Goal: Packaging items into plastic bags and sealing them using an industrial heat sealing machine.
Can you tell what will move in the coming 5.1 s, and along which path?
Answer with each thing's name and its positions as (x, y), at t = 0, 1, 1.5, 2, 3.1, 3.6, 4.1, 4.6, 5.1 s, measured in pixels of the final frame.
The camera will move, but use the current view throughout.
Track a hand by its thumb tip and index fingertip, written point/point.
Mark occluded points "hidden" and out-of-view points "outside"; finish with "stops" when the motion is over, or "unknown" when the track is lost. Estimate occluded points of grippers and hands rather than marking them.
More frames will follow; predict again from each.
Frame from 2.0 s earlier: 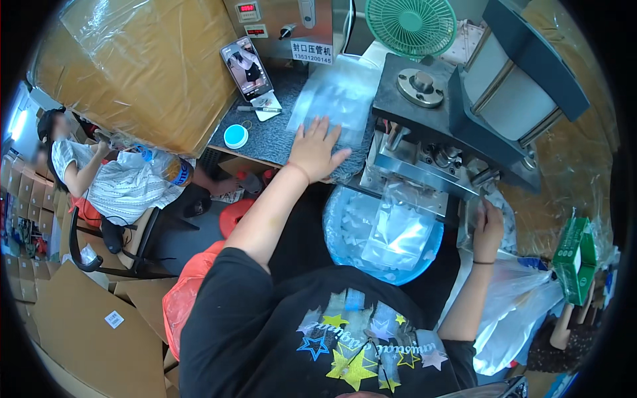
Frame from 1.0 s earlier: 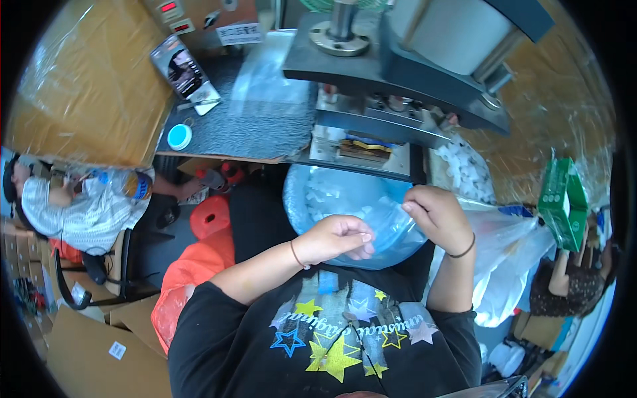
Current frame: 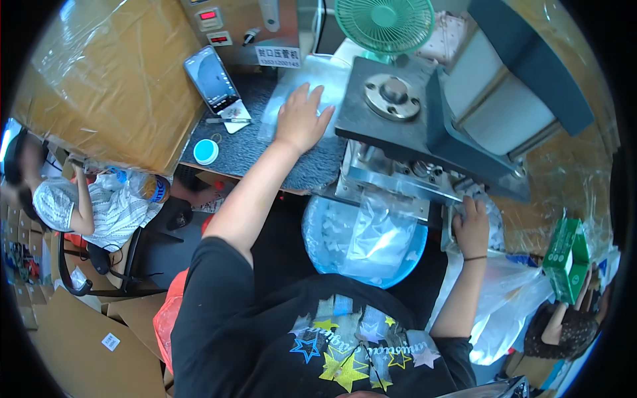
clear plastic pouch: (304, 104) (291, 169) (383, 241) (394, 264) (380, 235) hidden hidden hidden hidden
clear plastic pouch: hidden hidden (293, 150) (293, 150) (294, 181) (391, 253) (380, 232) (381, 240) hidden
clear plastic pouch: hidden hidden hidden hidden hidden (294, 151) (294, 151) (294, 152) (388, 231)
small white plastic spout: hidden hidden (445, 229) (416, 252) hidden hidden hidden hidden hidden
small white plastic spout: hidden hidden hidden hidden (436, 239) (414, 235) (396, 188) hidden hidden
left hand: (330, 108)/(320, 87) (293, 193)/(304, 177) (367, 244)/(365, 244) (389, 275)/(394, 279) (300, 194)/(304, 183) (379, 253)/(380, 258) (376, 236)/(386, 230) (319, 174)/(309, 152) (358, 241)/(359, 236)
right hand: (461, 216)/(463, 202) (476, 202)/(481, 196) (451, 225)/(451, 219) (418, 259)/(420, 247) (443, 234)/(440, 233) (418, 233)/(422, 233) (464, 224)/(469, 215) (476, 222)/(481, 211) (431, 229)/(432, 226)

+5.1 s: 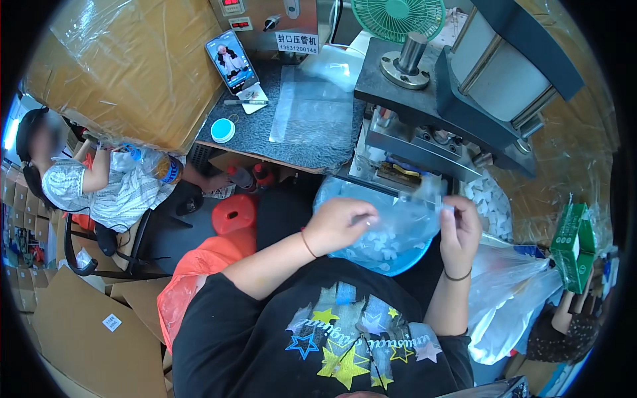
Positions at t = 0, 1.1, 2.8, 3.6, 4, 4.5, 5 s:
clear plastic pouch: hidden hidden (314, 103) (393, 222) (407, 233) (390, 220) (393, 218)
small white plastic spout: hidden hidden (473, 198) (411, 194) (429, 213) (408, 173) hidden
left hand: (371, 222)/(372, 217) (348, 148)/(334, 130) (340, 125)/(326, 112) (374, 221)/(375, 223) (395, 242)/(400, 248) (387, 221)/(394, 213) (330, 111)/(319, 89)
right hand: (443, 211)/(444, 208) (477, 202)/(483, 196) (471, 204)/(477, 196) (425, 199)/(427, 193) (437, 212)/(438, 210) (469, 205)/(469, 192) (469, 204)/(473, 194)

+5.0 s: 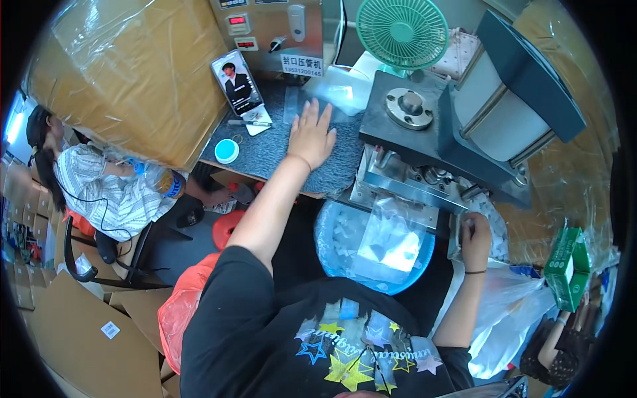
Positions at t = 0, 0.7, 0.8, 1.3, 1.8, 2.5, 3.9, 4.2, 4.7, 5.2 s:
clear plastic pouch: (317, 106) (372, 230) (382, 246) (406, 262) (385, 240) (383, 231) hidden hidden hidden hidden
left hand: (336, 133)/(326, 111) (342, 219)/(344, 216) (360, 236)/(359, 235) (388, 277)/(393, 276) (387, 233)/(391, 226) (321, 218)/(313, 222) (344, 266)/(335, 266) (389, 299)/(382, 293) (383, 287)/(398, 270) (381, 260)/(380, 267)
right hand: (467, 226)/(471, 217) (434, 239)/(435, 236) (432, 237)/(434, 236) (439, 249)/(441, 238) (426, 270)/(429, 266) (442, 248)/(433, 243) (436, 276)/(437, 277) (415, 277)/(415, 279) (376, 289)/(381, 287) (376, 271)/(378, 270)

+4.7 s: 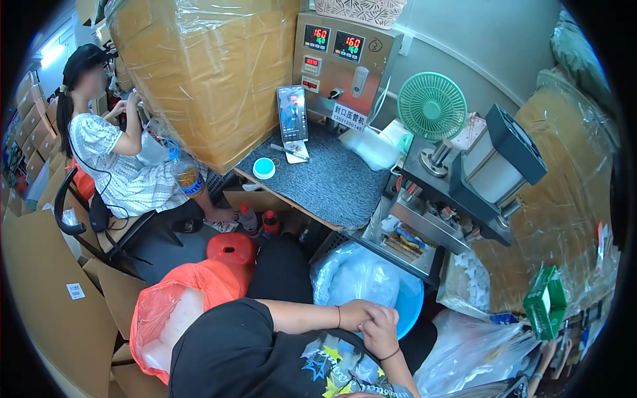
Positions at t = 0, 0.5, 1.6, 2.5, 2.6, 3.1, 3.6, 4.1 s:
clear liner bag filled with pouches: (358, 282) (355, 279) (350, 280) (350, 278) (352, 277) (357, 282) (356, 292) (416, 338)
left hand: (369, 328)/(387, 314) (371, 304)/(368, 311) (368, 309)/(370, 309) (365, 302)/(369, 301) (363, 301)/(367, 300) (352, 310)/(352, 308) (322, 256)/(321, 253) (329, 252)/(330, 261)
right hand: (366, 326)/(371, 324) (367, 311)/(369, 310) (378, 304)/(380, 304) (365, 303)/(365, 294) (365, 307)/(362, 302) (373, 303)/(376, 305) (356, 321)/(366, 314) (441, 353)/(448, 339)

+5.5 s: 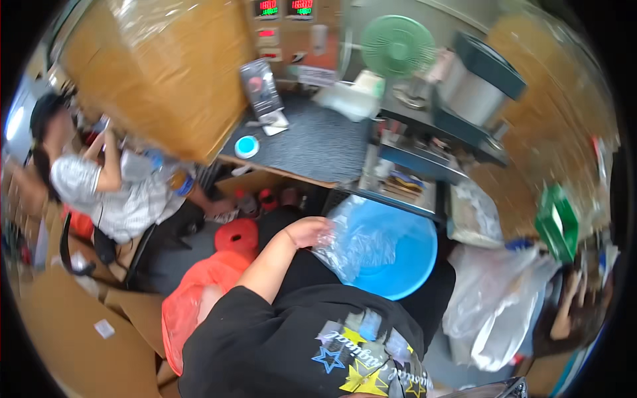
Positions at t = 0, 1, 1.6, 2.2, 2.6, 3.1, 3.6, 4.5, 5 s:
empty clear liner bag: (356, 239) (372, 248) (364, 241) (340, 231) (344, 236) (353, 230) (355, 238) (380, 240) (367, 244)
left hand: (328, 223)/(333, 224) (321, 216)/(327, 215) (317, 212)/(317, 206) (397, 248)/(398, 240) (403, 277)/(399, 268) (369, 239)/(379, 251) (380, 261)/(379, 263) (321, 220)/(333, 206) (340, 201)/(339, 196)
right hand: (457, 374)/(466, 367) (448, 254)/(449, 245) (443, 251)/(443, 259) (397, 272)/(402, 274) (416, 256)/(415, 264) (393, 269)/(398, 271) (385, 264)/(384, 267) (458, 257)/(455, 251) (432, 245)/(433, 233)

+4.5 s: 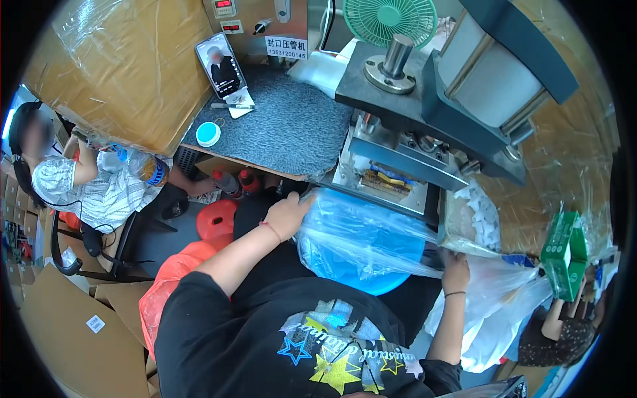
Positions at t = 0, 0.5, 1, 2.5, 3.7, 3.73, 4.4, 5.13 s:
stack of translucent plastic pouches: hidden hidden hidden (192, 343) (310, 276) (311, 274) (297, 328) (299, 295)
left hand: (298, 213)/(313, 197) (325, 189)/(325, 182) (314, 263)/(317, 239) (197, 355)/(164, 346) (288, 289)/(288, 258) (289, 289)/(289, 258) (300, 304)/(331, 301) (282, 310)/(291, 257)
right hand: (450, 262)/(448, 254) (424, 242)/(427, 228) (382, 287)/(385, 266) (365, 287)/(360, 284) (352, 247)/(331, 236) (355, 246)/(334, 235) (327, 370)/(313, 334) (310, 296)/(300, 259)

